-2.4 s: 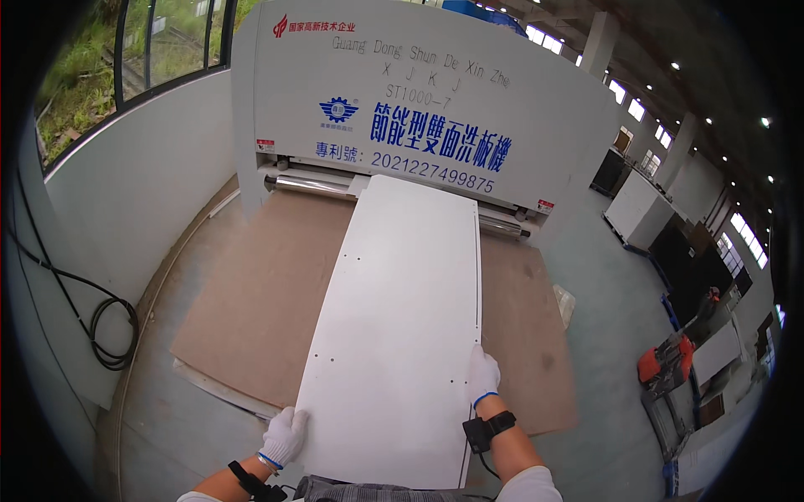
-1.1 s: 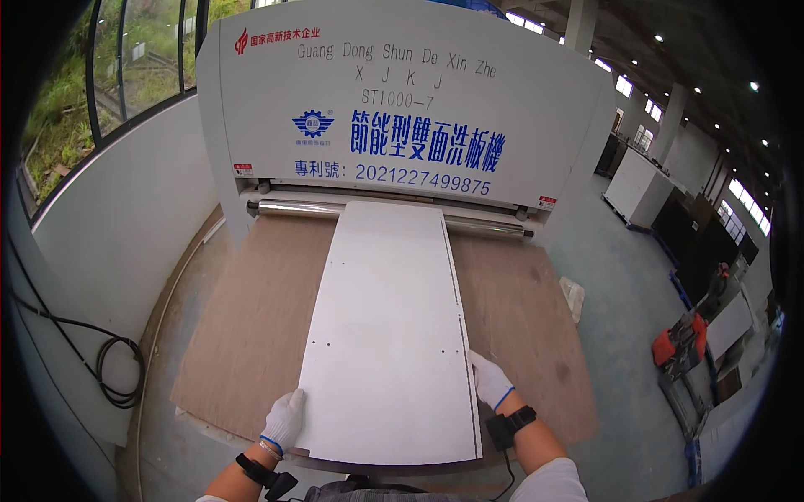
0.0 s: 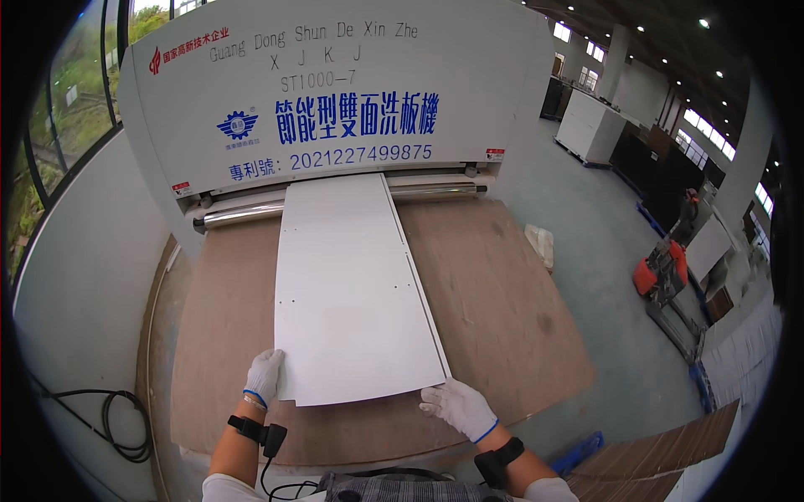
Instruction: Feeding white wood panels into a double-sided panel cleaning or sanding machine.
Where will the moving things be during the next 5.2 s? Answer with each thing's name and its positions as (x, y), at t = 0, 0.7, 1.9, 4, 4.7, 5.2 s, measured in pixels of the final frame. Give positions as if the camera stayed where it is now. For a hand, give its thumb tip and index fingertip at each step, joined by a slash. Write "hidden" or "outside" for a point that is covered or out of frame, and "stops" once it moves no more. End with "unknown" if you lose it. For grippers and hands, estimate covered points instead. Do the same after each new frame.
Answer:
white wood panel: (349, 271) (376, 258) hidden (333, 188) stops
white wood panel: hidden hidden hidden (520, 301) (365, 333) (359, 313)
left hand: (280, 352)/(286, 357) (452, 350)/(452, 313) unknown
right hand: (452, 381)/(434, 382) (527, 384)/(514, 380) (614, 483)/(613, 476) (592, 293)/(573, 296) (447, 306)/(449, 325) (441, 297)/(443, 315)

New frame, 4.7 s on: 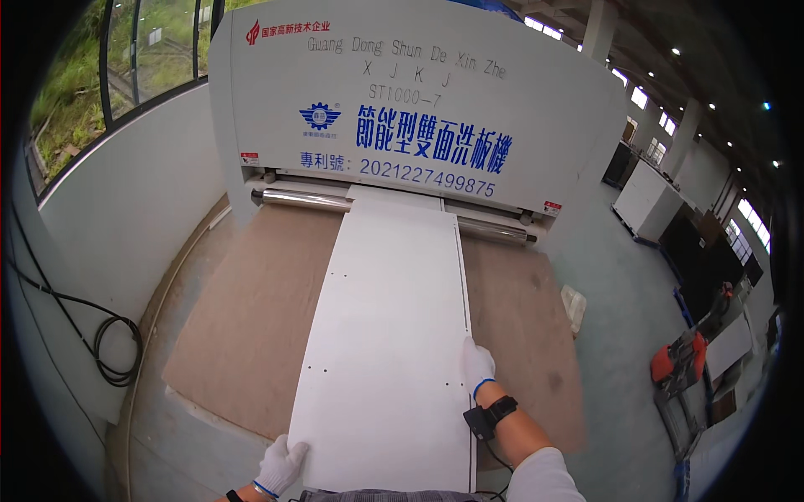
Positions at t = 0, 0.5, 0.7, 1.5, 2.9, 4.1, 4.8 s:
white wood panel: (392, 336) (391, 322) (390, 318) (396, 284) hidden (390, 212) (390, 212)
left hand: (304, 445)/(294, 444) (304, 431)/(295, 432) (304, 422)/(296, 426) (300, 358)/(303, 368) unknown
right hand: (470, 339)/(466, 357) (466, 329)/(463, 347) (464, 323)/(462, 340) (457, 411)/(446, 417) outside unknown

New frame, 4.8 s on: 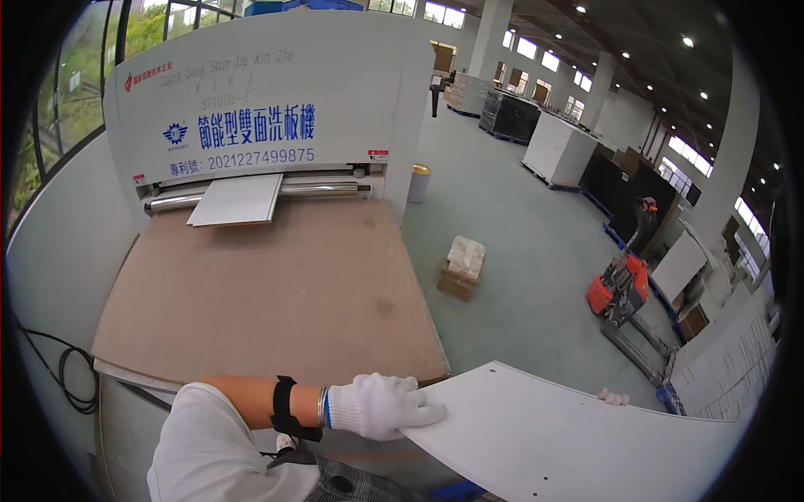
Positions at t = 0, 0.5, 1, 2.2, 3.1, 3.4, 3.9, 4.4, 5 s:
white wood panel: (590, 446) (343, 212) (222, 264) (221, 276) (233, 253) (233, 246) (240, 250) (235, 200) (235, 200)
left hand: (413, 426)/(439, 412) (238, 350)/(238, 343) (177, 378)/(180, 386) (163, 359)/(167, 369) (170, 321)/(176, 330) (168, 316)/(175, 315) (168, 298)/(165, 292) (396, 396)/(411, 368) outside/(657, 501)
right hand: (635, 406)/(632, 388) (512, 281)/(497, 274) (327, 276)/(327, 297) (282, 263)/(290, 283) (284, 349)/(278, 356) (277, 342)/(271, 347) (277, 329)/(273, 329) (428, 400)/(415, 397) (508, 500)/(502, 490)

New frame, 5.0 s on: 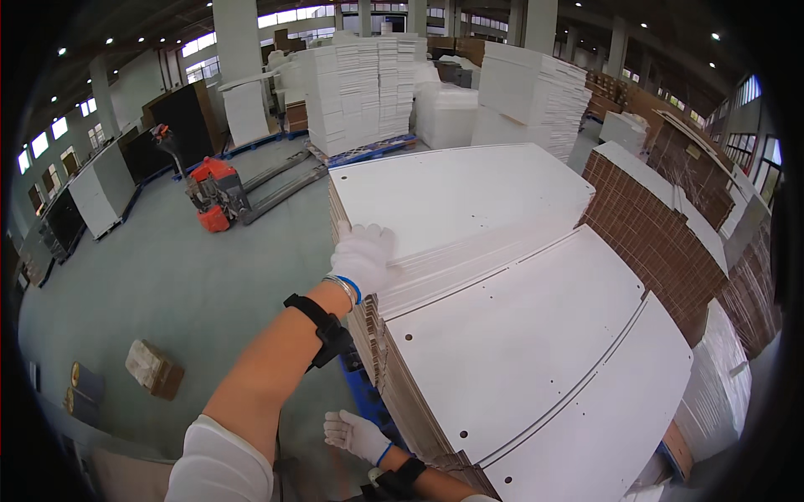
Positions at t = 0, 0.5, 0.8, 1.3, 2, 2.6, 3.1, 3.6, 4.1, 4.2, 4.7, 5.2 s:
white wood panel: (465, 197) (440, 233) (383, 303) (315, 354) hidden hidden hidden hidden hidden hidden hidden hidden
left hand: (399, 270)/(390, 240) (317, 340)/(320, 301) (205, 441)/(199, 404) (132, 495)/(121, 465) outside unknown
right hand: (343, 412)/(329, 418) (339, 364)/(323, 366) (322, 319)/(308, 315) (270, 297)/(251, 297) (165, 395)/(176, 394) unknown

